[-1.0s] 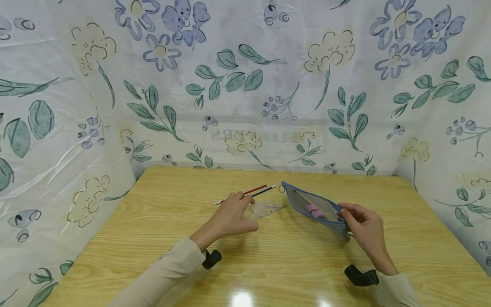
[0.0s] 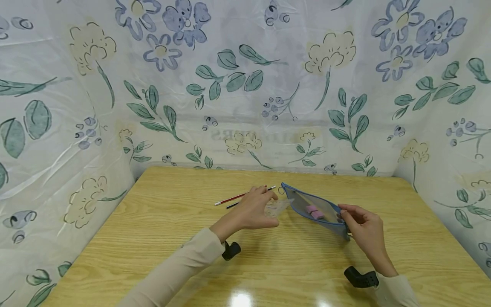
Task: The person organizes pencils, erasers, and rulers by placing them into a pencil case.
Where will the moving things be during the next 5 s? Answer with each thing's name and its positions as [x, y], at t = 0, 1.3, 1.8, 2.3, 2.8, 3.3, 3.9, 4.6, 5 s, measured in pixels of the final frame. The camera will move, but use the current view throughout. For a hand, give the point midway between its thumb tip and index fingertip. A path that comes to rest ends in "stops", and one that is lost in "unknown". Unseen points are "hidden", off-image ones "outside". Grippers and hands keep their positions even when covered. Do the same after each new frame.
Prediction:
clear plastic ruler: [278, 207] [304, 211] [309, 213] [311, 214] [312, 213] [312, 213] hidden hidden hidden
left hand: [265, 209] [285, 214] [290, 216] [289, 220] [290, 219] [290, 221] [291, 219] [297, 211] [301, 208]

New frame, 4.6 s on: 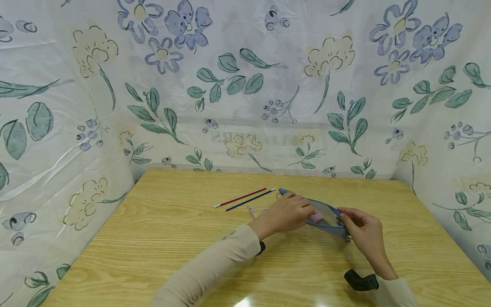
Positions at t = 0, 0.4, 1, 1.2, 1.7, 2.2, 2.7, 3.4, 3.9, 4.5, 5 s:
left hand: [297, 213] [301, 210] [301, 208] [300, 208] [298, 211] [296, 210] [295, 205] [280, 199] [263, 198] [252, 203] [252, 208]
right hand: [326, 210] [325, 210] [326, 210] [326, 210] [325, 210] [324, 210] [324, 210] [329, 206] [334, 204] stops

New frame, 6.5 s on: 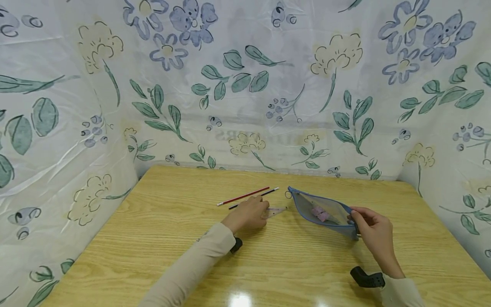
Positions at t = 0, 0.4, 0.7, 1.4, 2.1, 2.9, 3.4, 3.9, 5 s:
pinkish transparent triangle ruler: [272, 211] [272, 211] [271, 211] [272, 211] [270, 211] [267, 207] [265, 204] [264, 200] [283, 205]
left hand: [255, 213] [252, 216] [252, 217] [252, 218] [251, 213] [250, 210] [250, 205] [248, 201] [263, 207]

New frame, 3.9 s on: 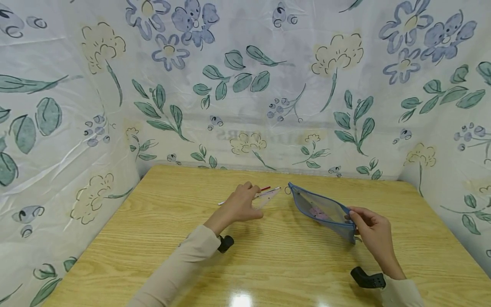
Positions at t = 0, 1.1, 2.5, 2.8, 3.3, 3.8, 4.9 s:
pinkish transparent triangle ruler: [265, 199] [283, 204] [303, 209] [307, 210] [308, 214] [310, 214] [314, 214]
left hand: [249, 201] [264, 206] [281, 216] [284, 216] [286, 217] [288, 218] [293, 208]

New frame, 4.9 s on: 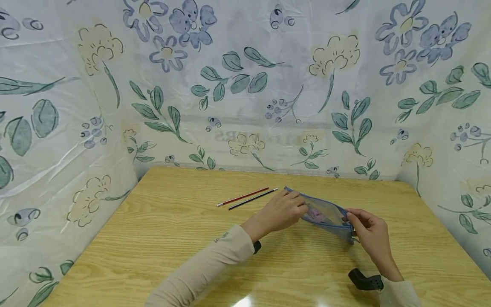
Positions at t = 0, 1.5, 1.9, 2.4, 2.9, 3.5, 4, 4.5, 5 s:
left hand: [291, 209] [293, 205] [292, 207] [289, 206] [283, 201] [264, 200] [251, 196] [240, 194] [241, 197]

